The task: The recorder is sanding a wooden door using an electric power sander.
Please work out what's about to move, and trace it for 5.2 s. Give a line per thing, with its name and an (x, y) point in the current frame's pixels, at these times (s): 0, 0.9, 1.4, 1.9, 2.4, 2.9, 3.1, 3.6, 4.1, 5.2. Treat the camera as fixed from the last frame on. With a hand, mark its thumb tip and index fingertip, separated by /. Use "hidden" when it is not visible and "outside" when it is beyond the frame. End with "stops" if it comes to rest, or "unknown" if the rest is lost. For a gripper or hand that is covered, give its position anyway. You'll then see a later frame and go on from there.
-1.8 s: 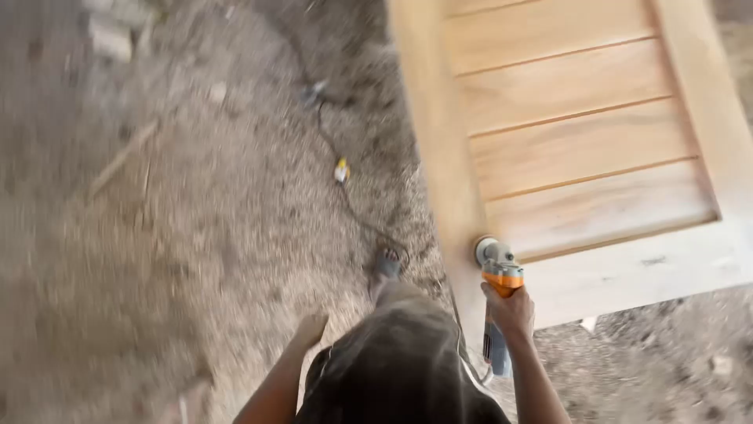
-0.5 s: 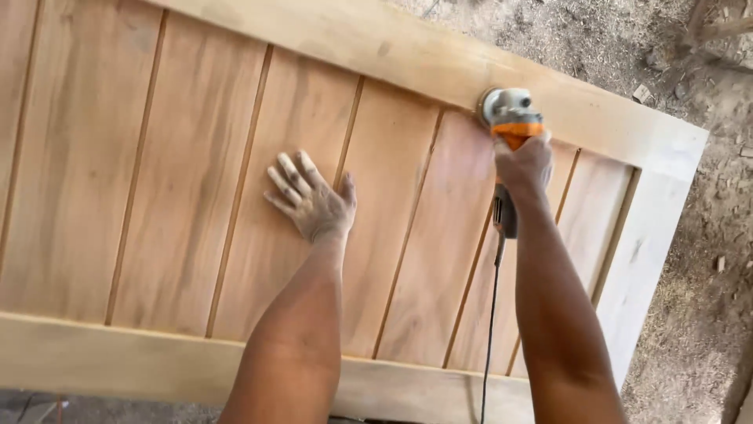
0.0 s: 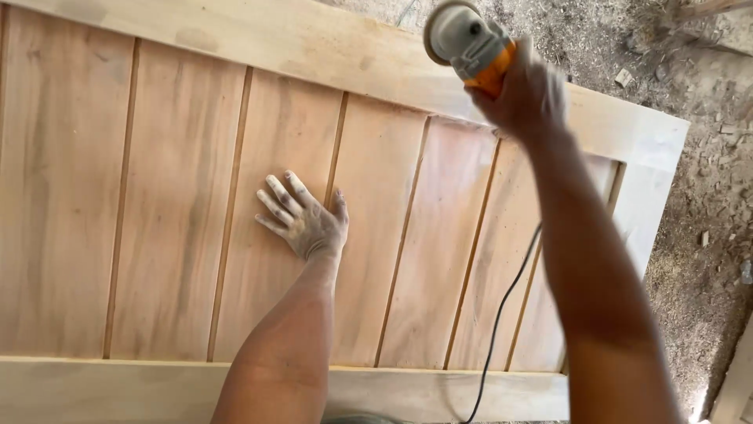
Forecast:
orange and gray electric sander: (489, 71) (464, 119) (464, 116) (515, 135) (576, 152) (448, 96) (481, 85) (568, 98) (617, 126) (690, 144)
left hand: (338, 192)/(284, 172) (343, 193)/(291, 171) (346, 194)/(293, 172) (343, 198)/(289, 176) (347, 198)/(294, 177) (343, 197)/(290, 177) (348, 200)/(294, 179) (349, 200)/(299, 179) (350, 202)/(303, 180) (333, 211)/(293, 190)
right hand: (472, 87)/(513, 44) (440, 131)/(477, 125) (445, 128)/(484, 117) (494, 145)/(530, 140) (550, 156)/(589, 153) (433, 109)/(471, 96) (461, 97)/(497, 86) (548, 108)/(581, 105) (597, 135)/(628, 132) (668, 148)/(698, 148)

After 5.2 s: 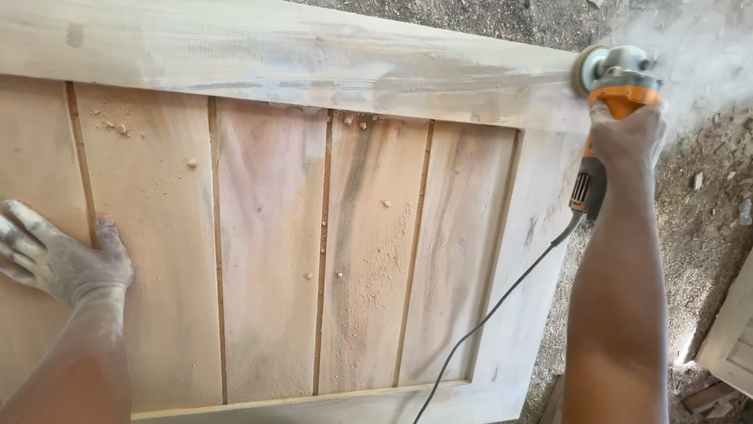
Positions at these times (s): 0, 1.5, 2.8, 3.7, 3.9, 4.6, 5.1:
orange and gray electric sander: (622, 98) (608, 120) (569, 154) (580, 148) (572, 145) (610, 139) (593, 102)
left hand: (109, 227)/(5, 214) (103, 225)/outside (95, 230)/outside (108, 229)/outside (109, 231)/outside (110, 227)/(25, 225) (101, 232)/outside
right hand: (591, 105)/(636, 103) (574, 133)/(605, 122) (538, 159)/(581, 148) (545, 158)/(592, 146) (550, 151)/(594, 146) (582, 153)/(622, 155) (563, 119)/(600, 120)

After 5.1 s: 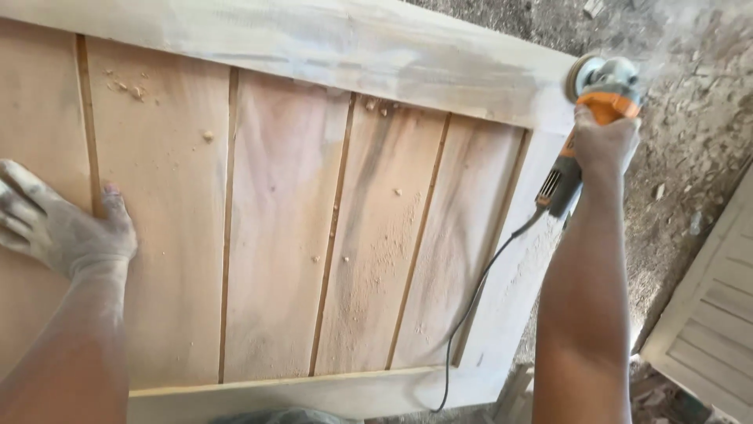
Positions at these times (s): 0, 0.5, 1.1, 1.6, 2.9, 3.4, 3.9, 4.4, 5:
orange and gray electric sander: (607, 105) (485, 102) (509, 87) (521, 80) (372, 20) (280, 16) (315, 24) (361, 80) (378, 97)
left hand: (120, 192)/(2, 167) (114, 181)/outside (110, 176)/outside (114, 179)/outside (98, 169)/outside (101, 168)/(1, 139) (99, 169)/outside (107, 170)/(9, 141) (108, 177)/outside
right hand: (579, 119)/(611, 123) (466, 112)/(498, 105) (482, 105)/(506, 102) (480, 96)/(515, 95) (347, 43)/(375, 34) (265, 36)/(299, 17) (283, 51)/(325, 38) (324, 77)/(364, 46) (355, 109)/(399, 87)

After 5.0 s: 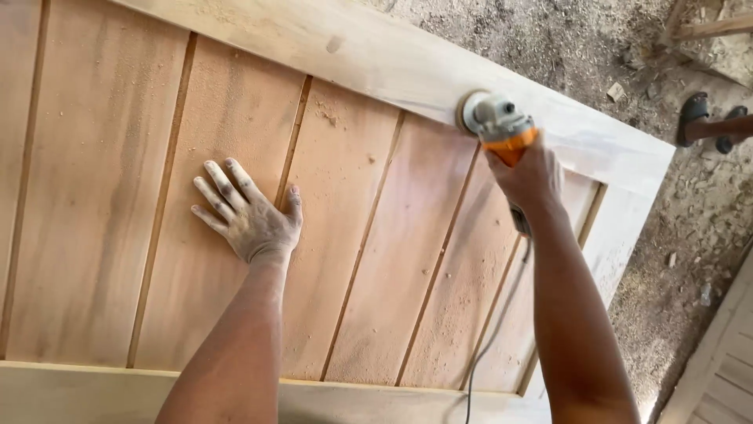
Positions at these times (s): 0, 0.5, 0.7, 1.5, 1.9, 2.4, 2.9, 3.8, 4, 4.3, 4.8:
orange and gray electric sander: (509, 143) (481, 129) (494, 131) (401, 105) (422, 112) (428, 133) (460, 144) (508, 159) (526, 147) (535, 155) (557, 161)
left hand: (294, 186)/(226, 157) (291, 186)/(221, 157) (289, 185)/(218, 156) (288, 185)/(219, 156) (287, 180)/(218, 153) (285, 177)/(215, 149) (285, 179)/(214, 150) (286, 182)/(216, 151) (284, 181)/(213, 152) stops
right hand: (491, 150)/(526, 136) (470, 141)/(505, 125) (467, 144)/(501, 129) (392, 119)/(429, 103) (397, 129)/(435, 112) (410, 143)/(452, 121) (443, 150)/(480, 141) (491, 166)/(526, 156) (506, 154)/(532, 147) (520, 162)/(549, 152) (532, 170)/(561, 165)

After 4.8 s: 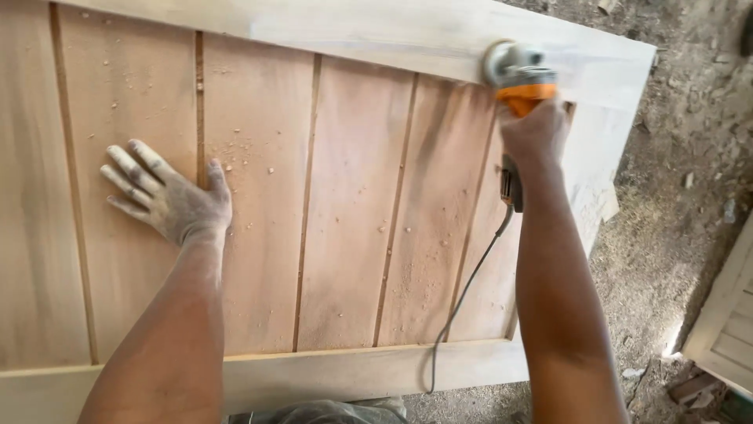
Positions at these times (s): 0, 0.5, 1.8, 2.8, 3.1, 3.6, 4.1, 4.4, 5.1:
orange and gray electric sander: (526, 94) (532, 73) (581, 107) (578, 136) (604, 141) (589, 133) (573, 92) (579, 96) (467, 45)
left hand: (216, 166)/(124, 145) (216, 162)/(129, 142) (214, 171)/(126, 151) (215, 174)/(126, 152) (212, 171)/(126, 151) (209, 170)/(122, 148) (206, 168)/(116, 146) (205, 164)/(116, 144) (197, 162)/(108, 141)
right hand: (497, 110)/(531, 99) (500, 96)/(530, 87) (545, 120)/(574, 108) (560, 136)/(598, 123) (578, 140)/(618, 132) (571, 135)/(604, 126) (557, 97)/(588, 88) (554, 94)/(581, 78) (455, 58)/(490, 51)

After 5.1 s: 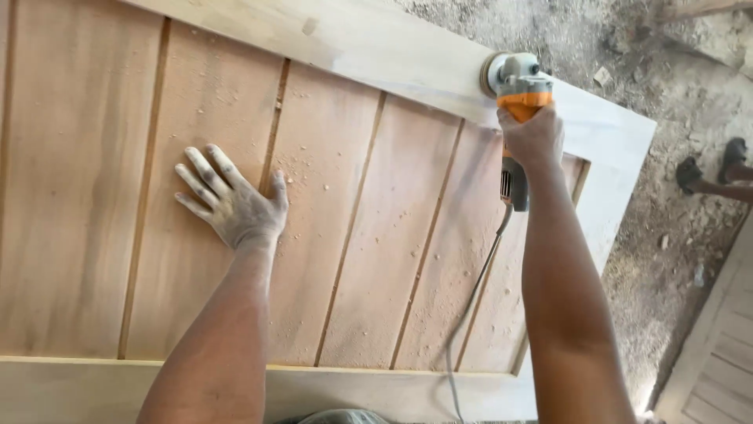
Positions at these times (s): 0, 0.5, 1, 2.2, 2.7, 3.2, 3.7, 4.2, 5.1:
orange and gray electric sander: (524, 102) (436, 56) (411, 59) (455, 91) (402, 97) (462, 125) (523, 151) (573, 161) (638, 185)
left hand: (282, 171)/(210, 143) (282, 169)/(210, 141) (281, 169)/(212, 138) (276, 177)/(206, 147) (279, 179)/(207, 150) (287, 180)/(216, 152) (290, 183)/(223, 152) (289, 181)/(227, 151) (290, 185)/(234, 161)
right hand: (512, 112)/(541, 110) (428, 72)/(460, 64) (400, 72)/(430, 67) (428, 107)/(459, 109) (382, 113)/(410, 107) (441, 141)/(473, 135) (504, 163)/(532, 159) (552, 168)/(577, 170) (616, 186)/(630, 190)

